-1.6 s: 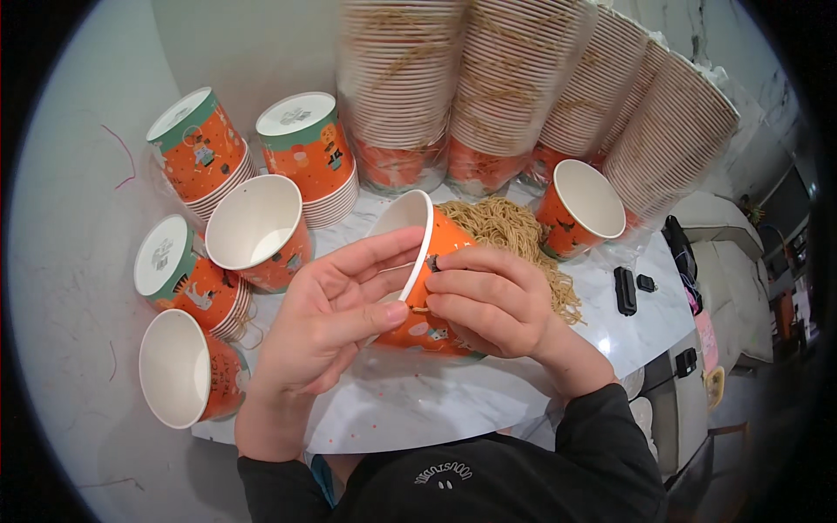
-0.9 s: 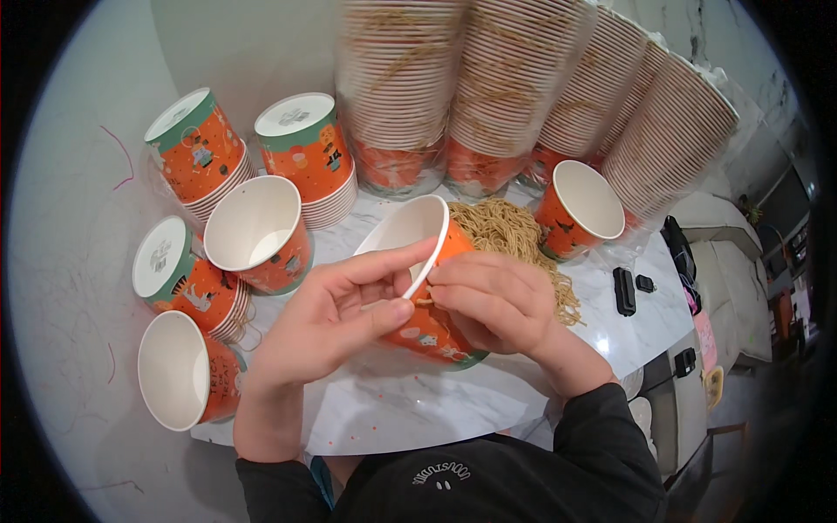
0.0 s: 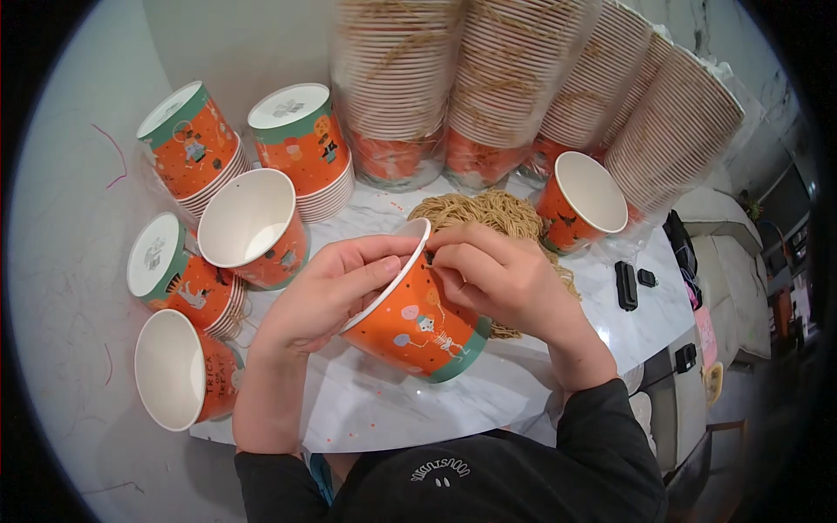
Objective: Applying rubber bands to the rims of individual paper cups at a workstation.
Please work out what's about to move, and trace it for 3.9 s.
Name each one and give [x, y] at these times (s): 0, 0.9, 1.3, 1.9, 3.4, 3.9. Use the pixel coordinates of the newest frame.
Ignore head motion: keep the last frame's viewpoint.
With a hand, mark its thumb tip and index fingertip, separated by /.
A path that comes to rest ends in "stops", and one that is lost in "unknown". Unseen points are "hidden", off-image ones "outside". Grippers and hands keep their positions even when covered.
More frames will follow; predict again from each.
orange Halloween paper cup: [416, 307] [419, 315] [426, 312] [421, 357] [441, 382] [444, 386]
piece of tan twine: [430, 258] [427, 258] [454, 261] [432, 295] [369, 282] [374, 281]
left hand: [400, 263]/[427, 246] [414, 271]/[421, 247] [413, 272]/[417, 245] [425, 288]/[428, 269] [315, 202]/[359, 199] [346, 217]/[389, 201]
right hand: [446, 275]/[447, 264] [442, 282]/[438, 265] [485, 265]/[481, 249] [429, 327]/[422, 303] [407, 311]/[393, 301] [402, 308]/[395, 298]

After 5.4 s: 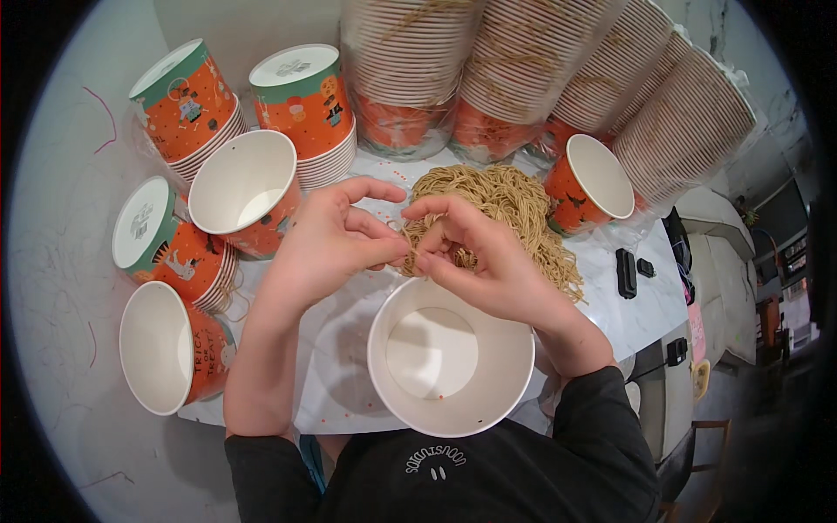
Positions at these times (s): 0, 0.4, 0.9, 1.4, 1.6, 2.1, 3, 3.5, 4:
orange Halloween paper cup: [450, 354] [450, 354] [449, 354] [451, 347] [446, 347] [455, 357] [431, 342] [423, 338] [420, 342]
piece of tan twine: [411, 251] [414, 249] [411, 255] [425, 231] [425, 234] [420, 255] [419, 236] [424, 227] [419, 239]
left hand: [399, 246]/[396, 201] [393, 236]/[401, 217] [401, 245]/[404, 204] [423, 252]/[432, 237] [416, 229]/[423, 242] [432, 243]/[439, 274] [408, 239]/[402, 232] [410, 222]/[412, 211] [413, 235]/[412, 219]
right hand: [425, 260]/[411, 235] [430, 255]/[426, 236] [422, 266]/[427, 254] [435, 234]/[430, 231] [435, 236]/[431, 234] [434, 255]/[427, 241] [427, 252]/[429, 244] [434, 225]/[435, 225] [425, 245]/[428, 238]

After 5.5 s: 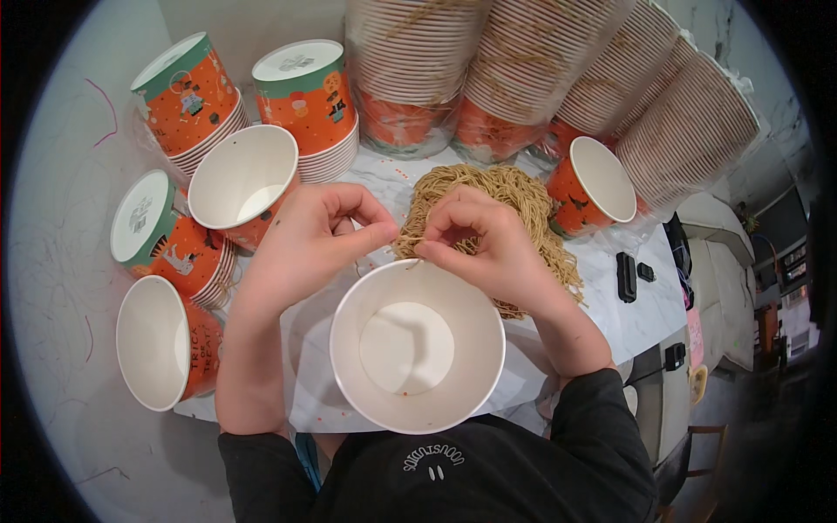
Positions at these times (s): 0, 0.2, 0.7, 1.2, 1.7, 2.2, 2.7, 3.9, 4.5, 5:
orange Halloween paper cup: [417, 345] [418, 342] [414, 341] [417, 349] [420, 348] [393, 350] [388, 347] [411, 328] stops
piece of tan twine: [408, 241] [407, 239] [408, 253] [399, 264] [416, 253] [412, 254] [379, 224] [400, 192] [422, 278] [424, 306]
left hand: [392, 230]/[385, 232] [383, 234]/[374, 233] [382, 261]/[382, 254] [366, 276]/[372, 265] [373, 253]/[382, 240] [406, 227]/[425, 200] [331, 192]/[361, 162] [316, 239]/[321, 245] [400, 289]/[373, 305] [426, 301]/[395, 312]
right hand: [427, 248]/[435, 244] [430, 246]/[439, 245] [428, 255]/[436, 254] [437, 265]/[446, 262] [460, 272]/[472, 262] [418, 264]/[414, 233] [417, 274]/[412, 258] [496, 153]/[478, 151] [439, 298]/[430, 284] [424, 317]/[395, 267]

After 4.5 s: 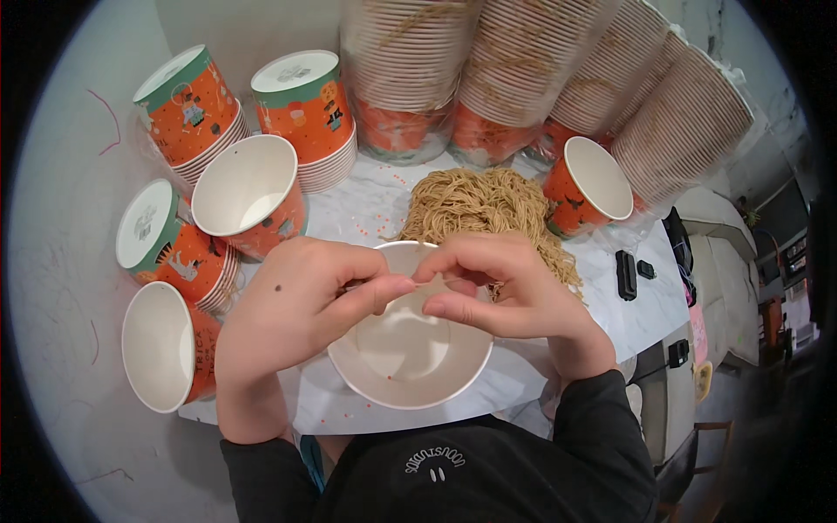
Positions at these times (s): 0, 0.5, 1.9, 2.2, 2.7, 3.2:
orange Halloween paper cup: [409, 329] [409, 329] [414, 272] stops
piece of tan twine: [418, 278] [421, 305] [441, 262] [438, 261] [431, 254] [458, 250]
left hand: [398, 290]/[372, 306] [422, 301]/[393, 312] [406, 295]/[429, 231] [417, 285]/[440, 234] [416, 255]/[425, 232] [415, 238]/[418, 219]
right hand: [435, 298]/[426, 285] [420, 316]/[392, 268] [459, 272]/[457, 258] [457, 269]/[457, 254] [448, 272]/[449, 256] [483, 245]/[472, 232]

